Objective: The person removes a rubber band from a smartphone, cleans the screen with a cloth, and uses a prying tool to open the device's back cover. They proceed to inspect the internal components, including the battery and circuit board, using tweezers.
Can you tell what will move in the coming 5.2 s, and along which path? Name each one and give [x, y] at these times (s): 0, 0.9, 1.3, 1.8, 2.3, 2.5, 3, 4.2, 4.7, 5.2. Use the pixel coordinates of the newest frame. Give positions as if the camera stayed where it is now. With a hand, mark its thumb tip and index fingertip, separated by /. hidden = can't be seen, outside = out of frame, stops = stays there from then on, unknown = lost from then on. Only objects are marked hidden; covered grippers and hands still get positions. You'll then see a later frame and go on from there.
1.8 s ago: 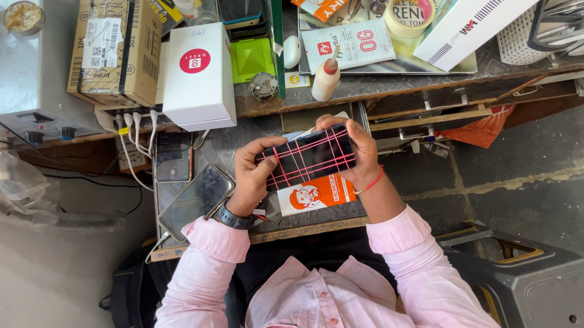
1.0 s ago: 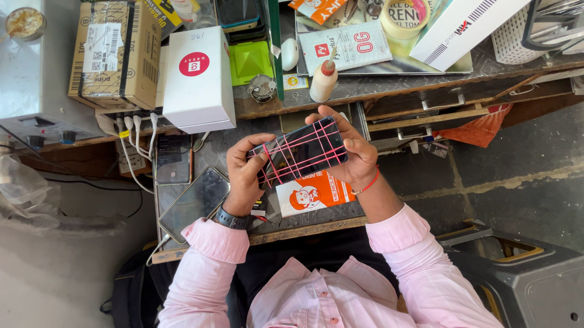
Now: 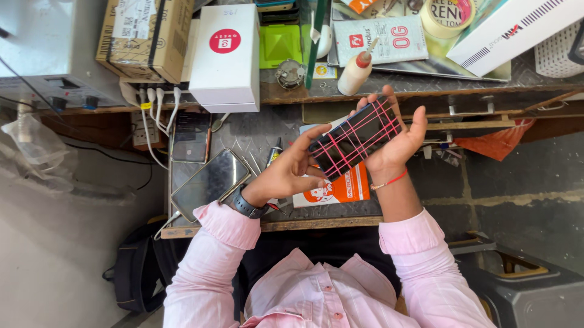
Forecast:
smartphone wrapped in pink rubber bands: [356, 138] [359, 138] [353, 140] [316, 120] [314, 119] [312, 119] [306, 115] [283, 103] [335, 122] [315, 134]
left hand: [321, 184]/[329, 129] [332, 182]/[330, 119] [326, 156]/[329, 138] [306, 140]/[310, 125] [307, 144]/[301, 127] [307, 144]/[301, 126] [292, 135]/[291, 119] [276, 126]/[272, 109] [320, 178]/[312, 115] [305, 143]/[306, 124]
right hand: [425, 107]/[386, 89] [434, 112]/[392, 90] [428, 110]/[382, 88] [351, 127]/[355, 110] [331, 129]/[330, 128] [332, 125]/[335, 131] [323, 142]/[325, 145] [313, 152]/[306, 131] [371, 123]/[333, 110] [355, 128]/[316, 120]

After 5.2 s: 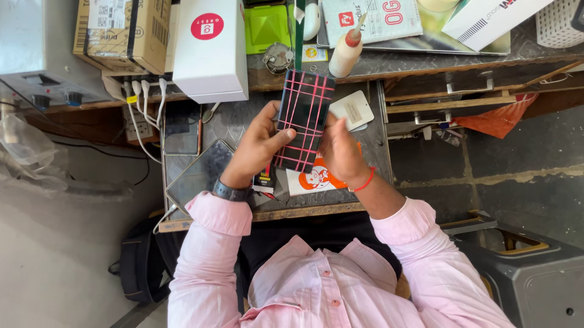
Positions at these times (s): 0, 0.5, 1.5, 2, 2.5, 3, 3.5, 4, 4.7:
smartphone wrapped in pink rubber bands: [304, 121] [310, 159] [291, 140] [169, 188] [253, 202] [328, 200] [334, 204] [334, 203] [337, 195]
orange and white screen packet: [321, 174] [323, 167] [311, 135] [184, 175] [271, 191] [340, 192] [344, 194] [346, 195] [351, 187]
round metal holder: [277, 59] [277, 59] [277, 59] [277, 59] [277, 59] [265, 59] [250, 104] [238, 138] [247, 128]
black glue tube: [265, 178] [265, 178] [265, 178] [265, 178] [265, 178] [265, 178] [265, 178] [265, 178] [261, 192]
left hand: [294, 131]/[295, 111] [308, 159]/[311, 137] [284, 155]/[283, 117] [173, 193]/[161, 176] [250, 211]/[244, 187] [271, 89]/[256, 60] [275, 58]/[274, 52] [245, 153]/[232, 131] [271, 206]/[258, 181]
right hand: [344, 112]/[304, 107] [358, 144]/[360, 127] [349, 180]/[351, 177] [327, 232]/[340, 218] [323, 229]/[320, 202] [337, 202]/[332, 178] [342, 206]/[336, 184] [344, 206]/[336, 184] [348, 199]/[334, 183]

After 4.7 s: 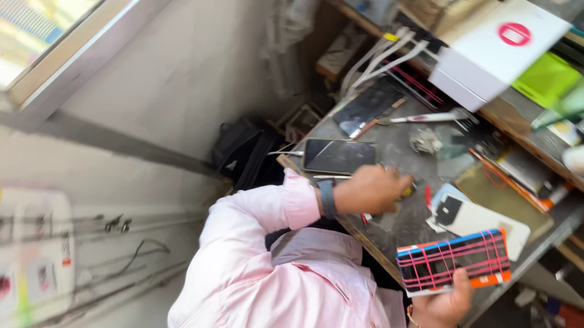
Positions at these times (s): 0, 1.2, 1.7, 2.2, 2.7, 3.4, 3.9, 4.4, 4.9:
smartphone wrapped in pink rubber bands: [452, 261] [463, 266] [464, 267] [462, 268] [458, 269] [465, 270] [468, 272] [483, 280] [517, 311]
orange and white screen packet: [458, 270] [470, 275] [472, 276] [471, 275] [467, 276] [474, 278] [474, 278] [488, 286] [520, 315]
round metal holder: [425, 141] [425, 141] [425, 141] [428, 141] [389, 168] [386, 190] [394, 162] [360, 196] [395, 230]
black glue tube: [401, 191] [416, 225] stops
black phone in gold-edged case: [339, 157] [347, 154] [349, 146] [347, 149] stops
left hand: [392, 208]/[405, 182] [370, 182]/[389, 160] [368, 168]/[382, 145] [436, 153]/[457, 141] [396, 180]/[411, 165] [397, 199]/[408, 182] [399, 173]/[414, 154] [363, 205]/[378, 189] [387, 241]/[406, 228]
right hand: [461, 275]/[458, 250] [475, 282]/[470, 256] [475, 282]/[473, 257] [472, 282]/[474, 259] [467, 282]/[470, 259] [474, 284]/[476, 262] [478, 288]/[468, 262] [494, 301]/[479, 272] outside/[504, 303]

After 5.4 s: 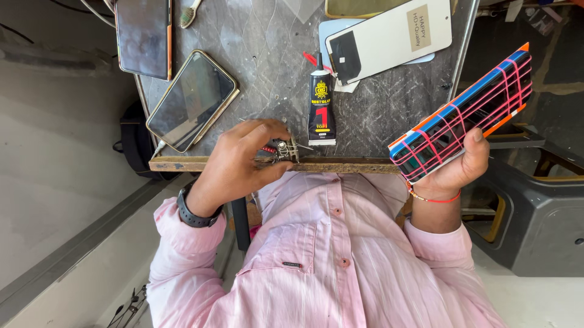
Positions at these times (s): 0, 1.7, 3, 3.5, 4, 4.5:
smartphone wrapped in pink rubber bands: [461, 117] [450, 126] [407, 123] [434, 117] [432, 107] [436, 104]
orange and white screen packet: [465, 119] [457, 130] [430, 123] [456, 122] [453, 114] [458, 111]
round metal holder: [282, 151] hidden outside stops
white-backed phone display panel: [389, 40] [389, 40] [389, 40] [406, 54] [381, 8] [400, 19]
yellowed clear phone case: [370, 5] [370, 5] [370, 5] [370, 5] [370, 5] [415, 28]
right hand: [476, 134]/[452, 116] [469, 137]/[451, 111] [417, 125]/[421, 100] [450, 121]/[456, 97] [444, 115]/[453, 89] [446, 112]/[456, 87]

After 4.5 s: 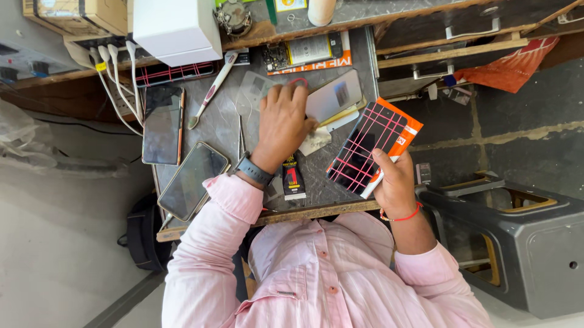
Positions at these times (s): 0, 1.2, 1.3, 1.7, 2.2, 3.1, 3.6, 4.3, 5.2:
smartphone wrapped in pink rubber bands: [368, 149] [376, 167] [378, 167] [385, 163] [387, 164] [386, 171] [388, 167] [391, 165] [398, 169]
orange and white screen packet: [384, 150] [392, 157] [395, 157] [403, 158] [405, 159] [406, 166] [405, 165] [408, 163] [413, 165]
black glue tube: [292, 175] [292, 175] [292, 175] [292, 175] [289, 173] [189, 70] [133, 12] stops
white-backed phone display panel: [327, 100] [374, 137] [376, 139] [387, 142] [390, 143] [389, 151] [389, 148] [392, 146] [400, 151]
yellowed clear phone case: [330, 104] [373, 140] [375, 141] [385, 144] [388, 144] [388, 154] [390, 150] [394, 148] [400, 153]
pale blue film with red and yellow print: [338, 122] [338, 122] [338, 122] [338, 122] [338, 122] [338, 122] [320, 128] [332, 138] [294, 103]
clear plastic film with green patch: [255, 92] [255, 92] [255, 92] [271, 98] [262, 104] [262, 104] [262, 104] [262, 104] [280, 133]
crumpled white wipe: [315, 142] [315, 142] [315, 142] [315, 142] [315, 142] [315, 142] [315, 142] [315, 142] [295, 168]
red rubber band: [296, 89] [296, 89] [296, 89] [296, 89] [296, 89] [296, 89] [296, 89] [296, 89] [314, 163]
small red strip: [280, 140] [280, 140] [280, 140] [280, 140] [280, 140] [280, 140] hidden hidden [272, 163]
left hand: [313, 122]/[304, 94] [354, 142]/[352, 121] [351, 143]/[348, 122] [282, 119]/[261, 74] [316, 156]/[299, 114] unknown
right hand: [376, 152]/[377, 134] [376, 150]/[377, 127] [379, 152]/[380, 129] [393, 155]/[389, 134] [395, 155]/[392, 134] [393, 160]/[392, 137] [395, 159]/[391, 137] [396, 159]/[393, 136] [405, 163]/[398, 142]

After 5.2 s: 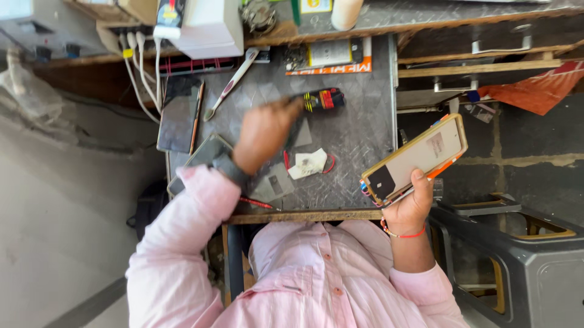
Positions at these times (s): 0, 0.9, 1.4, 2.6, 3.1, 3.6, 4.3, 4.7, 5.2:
smartphone wrapped in pink rubber bands: [411, 178] [494, 185] [446, 164] [339, 103] [329, 106] [329, 106] [332, 109] [338, 118] [320, 113]
orange and white screen packet: [427, 175] [513, 191] [468, 166] [351, 99] [342, 106] [342, 106] [339, 108] [344, 116] [321, 126]
white-backed phone display panel: [414, 160] [513, 162] [454, 135] [308, 94] [292, 95] [267, 107] [260, 101] stops
yellowed clear phone case: [413, 160] [513, 163] [454, 136] [309, 95] [292, 96] [267, 108] [260, 101] stops
pale blue film with red and yellow print: [312, 101] [362, 169] [349, 181] [228, 109] [224, 108] [214, 106] [213, 105] [215, 106] [210, 109]
clear plastic film with green patch: [297, 132] hidden hidden [252, 179] stops
crumpled white wipe: [308, 164] [334, 199] [330, 200] [311, 198] stops
red rubber band: [327, 163] hidden hidden [322, 183] stops
small red strip: [287, 160] hidden hidden [282, 206] stops
left hand: [286, 119]/[300, 103] [339, 175]/[355, 158] [325, 189]/[342, 173] [219, 133]/[217, 117] [215, 131]/[211, 117] [210, 130]/[203, 117] stops
right hand: [419, 173]/[414, 152] [504, 182]/[498, 159] [451, 153]/[463, 131] [307, 141]/[307, 136] [282, 138]/[287, 135] [263, 151]/[264, 147] [350, 118]/[312, 107] [362, 137]/[324, 107] [337, 134]/[320, 94]

